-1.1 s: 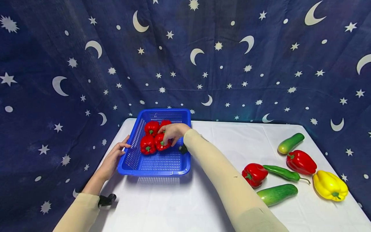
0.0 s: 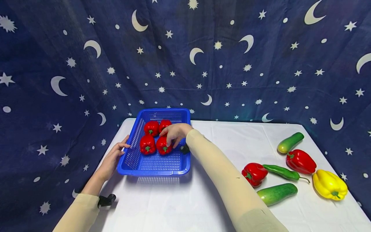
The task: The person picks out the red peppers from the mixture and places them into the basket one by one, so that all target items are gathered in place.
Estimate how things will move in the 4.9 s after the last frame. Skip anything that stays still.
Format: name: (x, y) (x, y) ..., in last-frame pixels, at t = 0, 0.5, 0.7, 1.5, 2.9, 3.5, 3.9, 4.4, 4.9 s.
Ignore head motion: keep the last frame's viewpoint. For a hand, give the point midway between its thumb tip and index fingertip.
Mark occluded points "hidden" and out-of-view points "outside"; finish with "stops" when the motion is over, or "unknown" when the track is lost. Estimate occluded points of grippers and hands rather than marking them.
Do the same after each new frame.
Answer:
red bell pepper: (301, 162) (301, 162) (301, 162) (301, 162) (301, 162) (301, 162) (301, 162) (299, 162) (281, 158)
right hand: (164, 141) (164, 140) (164, 140) (175, 128) (257, 129) (295, 145) (305, 155) (298, 157) (280, 155)

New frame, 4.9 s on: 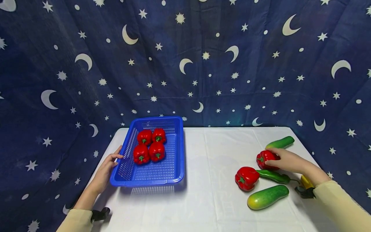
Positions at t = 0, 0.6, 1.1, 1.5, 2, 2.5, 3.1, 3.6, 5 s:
red bell pepper: (268, 160) (246, 153) stops
right hand: (269, 157) (247, 150) (245, 147) (248, 148) stops

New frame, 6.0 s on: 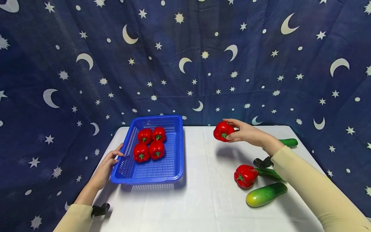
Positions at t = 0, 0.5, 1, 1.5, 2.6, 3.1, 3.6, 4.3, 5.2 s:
red bell pepper: (224, 131) (201, 132) (183, 136) (167, 140) (144, 163) (141, 167) stops
right hand: (227, 130) (203, 129) (184, 134) (168, 139) (144, 162) (141, 166) (140, 167) (140, 167) (142, 162)

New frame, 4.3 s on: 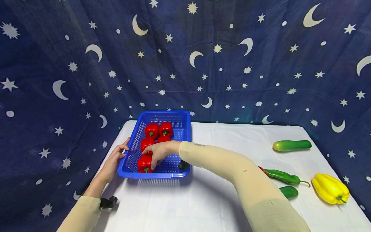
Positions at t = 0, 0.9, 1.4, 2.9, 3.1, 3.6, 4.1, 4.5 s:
right hand: (147, 163) (149, 158) (153, 155) (209, 140) (217, 141) (233, 146) (243, 158) (253, 165)

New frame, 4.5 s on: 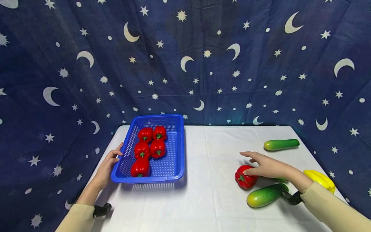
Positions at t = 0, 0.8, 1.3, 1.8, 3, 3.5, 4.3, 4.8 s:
red bell pepper: (246, 177) (248, 175) (242, 168) (236, 160) (231, 153) stops
right hand: (244, 164) (248, 174) (242, 167) (237, 159) (232, 151) stops

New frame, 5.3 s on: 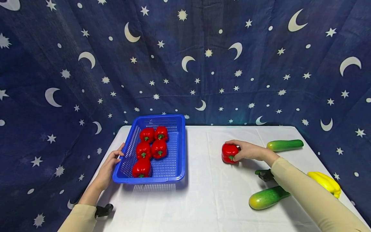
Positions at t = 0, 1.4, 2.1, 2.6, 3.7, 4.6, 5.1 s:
red bell pepper: (231, 153) (231, 153) (230, 153) (229, 149) (214, 139) (196, 138) (185, 140)
right hand: (231, 153) (231, 152) (231, 152) (229, 148) (215, 137) (197, 138) (186, 138)

